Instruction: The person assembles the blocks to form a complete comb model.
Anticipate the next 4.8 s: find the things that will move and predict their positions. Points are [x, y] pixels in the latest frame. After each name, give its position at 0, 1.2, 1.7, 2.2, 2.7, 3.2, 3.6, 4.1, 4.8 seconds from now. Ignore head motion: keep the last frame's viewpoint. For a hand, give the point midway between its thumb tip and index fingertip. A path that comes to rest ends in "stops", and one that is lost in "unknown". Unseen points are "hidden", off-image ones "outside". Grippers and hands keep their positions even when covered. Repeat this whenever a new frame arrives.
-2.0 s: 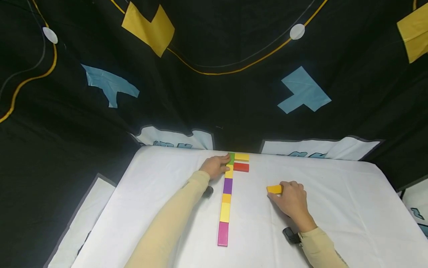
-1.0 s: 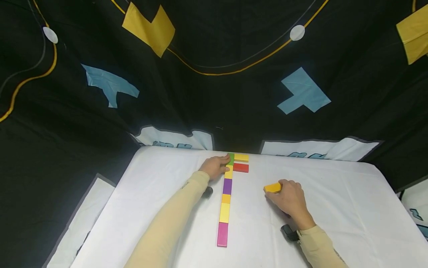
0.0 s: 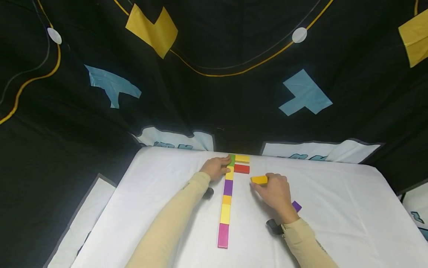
orange-yellow rectangular block: [259, 179] [243, 180] stops
right hand: [254, 180] [238, 180] [238, 179] [240, 179] [240, 180] [240, 180] [246, 176] [257, 179] [278, 192]

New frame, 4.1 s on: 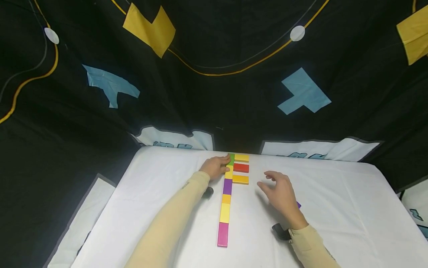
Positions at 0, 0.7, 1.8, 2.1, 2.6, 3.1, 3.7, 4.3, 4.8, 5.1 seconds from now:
purple rectangular block: [292, 209] [292, 209] [291, 208] [291, 209] [292, 207] [283, 203] [273, 200] [263, 196] [255, 194] [251, 193]
right hand: [256, 178] [278, 190] [284, 206] [284, 208] [284, 206] [276, 201] [267, 198] [257, 194] [249, 193] [244, 192]

